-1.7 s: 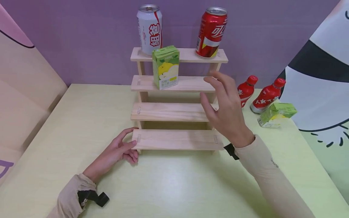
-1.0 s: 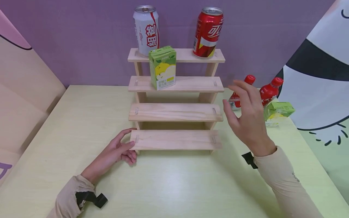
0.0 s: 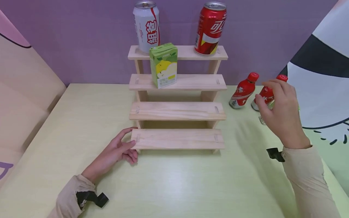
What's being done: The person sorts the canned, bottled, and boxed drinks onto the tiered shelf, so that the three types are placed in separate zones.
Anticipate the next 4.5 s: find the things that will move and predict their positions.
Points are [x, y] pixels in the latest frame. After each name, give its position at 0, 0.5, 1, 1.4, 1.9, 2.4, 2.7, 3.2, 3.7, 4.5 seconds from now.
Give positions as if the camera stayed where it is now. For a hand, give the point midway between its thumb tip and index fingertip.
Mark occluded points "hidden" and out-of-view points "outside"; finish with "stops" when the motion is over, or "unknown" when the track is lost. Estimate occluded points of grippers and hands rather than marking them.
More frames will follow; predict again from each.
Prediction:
green juice carton: [282, 114] [282, 114] [282, 114] [275, 113] [273, 112] [273, 112] [274, 113] [273, 112] [268, 108] [266, 101]
right hand: [263, 92] [273, 94] [274, 101] [277, 104] [279, 106] [278, 106] [275, 107] [273, 104] [269, 102] [270, 94]

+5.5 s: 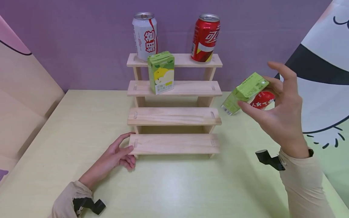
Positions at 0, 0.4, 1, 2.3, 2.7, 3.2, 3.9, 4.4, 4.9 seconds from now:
green juice carton: [244, 94] [237, 81] [221, 64] [205, 72] stops
right hand: [258, 87] [252, 73] [234, 59] [213, 70] [218, 82] [226, 88] [242, 86] [245, 89] [248, 90]

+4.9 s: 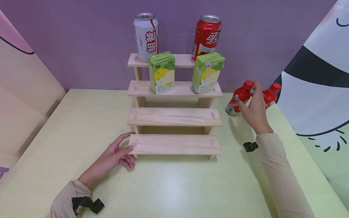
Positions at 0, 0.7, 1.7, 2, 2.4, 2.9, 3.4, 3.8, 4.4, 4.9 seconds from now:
small red bottle: [239, 98] [239, 100] [239, 102] [239, 101] [241, 100] [241, 98] [242, 97] [241, 96] [255, 106] hidden
right hand: [249, 92] [245, 95] [243, 96] [243, 95] [246, 92] [243, 88] [244, 86] [246, 85] [256, 86] [254, 85]

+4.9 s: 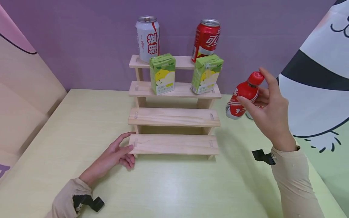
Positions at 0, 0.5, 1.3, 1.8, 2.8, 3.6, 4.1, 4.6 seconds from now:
small red bottle: [244, 96] [240, 95] [199, 94] [172, 93] [158, 96] stops
right hand: [252, 87] [248, 86] [204, 86] [173, 84] [160, 87] [163, 89] [173, 99] [188, 103]

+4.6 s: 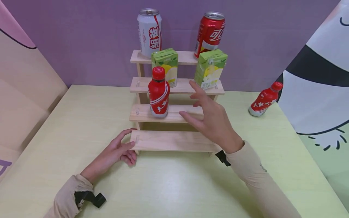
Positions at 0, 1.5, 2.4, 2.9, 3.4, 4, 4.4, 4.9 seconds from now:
small red bottle: [264, 100] [264, 100] [264, 100] [264, 100] [263, 100] [262, 100] [263, 100] [258, 93]
right hand: [191, 100] [256, 83] [277, 84] [275, 90] [272, 91] [271, 91] [272, 91] [267, 86]

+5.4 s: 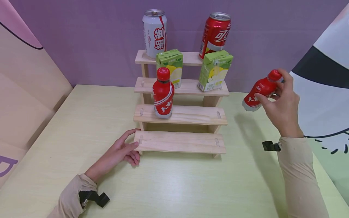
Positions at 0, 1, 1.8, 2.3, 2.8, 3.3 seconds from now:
small red bottle: [261, 91] [257, 87] [242, 94] [228, 97] [223, 97] [223, 97]
right hand: [269, 84] [267, 80] [253, 87] [239, 91] [231, 92] [232, 92]

